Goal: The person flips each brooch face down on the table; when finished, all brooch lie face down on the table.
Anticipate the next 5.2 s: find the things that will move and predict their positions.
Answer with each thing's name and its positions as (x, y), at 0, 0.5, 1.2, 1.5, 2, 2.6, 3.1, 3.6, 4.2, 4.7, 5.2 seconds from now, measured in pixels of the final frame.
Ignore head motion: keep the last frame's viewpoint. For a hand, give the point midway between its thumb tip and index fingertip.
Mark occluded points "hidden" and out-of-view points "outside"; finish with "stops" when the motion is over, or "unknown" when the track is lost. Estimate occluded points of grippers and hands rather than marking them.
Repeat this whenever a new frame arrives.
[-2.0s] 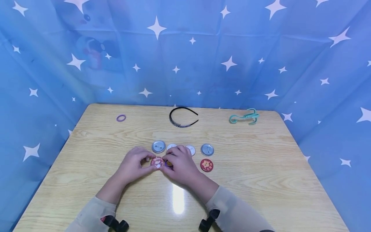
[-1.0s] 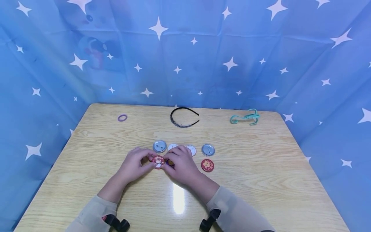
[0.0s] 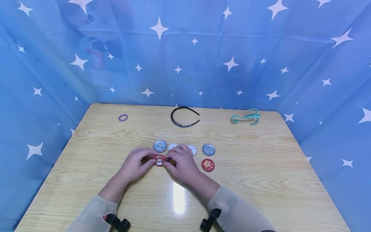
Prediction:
left hand: (161, 158) (161, 158) (161, 161) (161, 162) (160, 164) (160, 164) (163, 165) (164, 167) (160, 168) (161, 166) (167, 164)
right hand: (168, 162) (168, 162) (169, 162) (169, 162) (169, 162) (168, 163) (168, 163) (167, 164) (168, 164) (172, 164) (186, 165)

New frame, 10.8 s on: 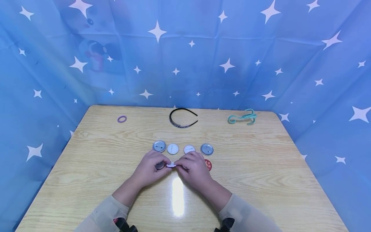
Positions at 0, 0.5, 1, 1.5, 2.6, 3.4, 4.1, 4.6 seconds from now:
left hand: (175, 168) (176, 168) (175, 168) (174, 168) (191, 168) (192, 163) stops
right hand: (179, 166) (180, 167) (180, 167) (186, 168) (198, 166) stops

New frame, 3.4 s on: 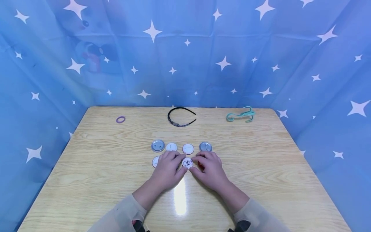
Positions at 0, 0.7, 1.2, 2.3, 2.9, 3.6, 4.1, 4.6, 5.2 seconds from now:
left hand: (191, 162) (190, 163) (191, 163) (192, 164) (191, 167) (191, 168) (192, 166) (203, 169) (209, 165)
right hand: (195, 165) (195, 165) (195, 166) (196, 167) (197, 168) (195, 167) (204, 164) (211, 163) (213, 163)

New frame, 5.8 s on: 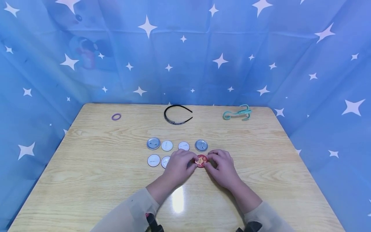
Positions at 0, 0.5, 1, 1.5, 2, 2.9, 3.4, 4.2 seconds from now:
right hand: (209, 162) (209, 161) (209, 159) (209, 160) (209, 160) (209, 163) (209, 164) (205, 169)

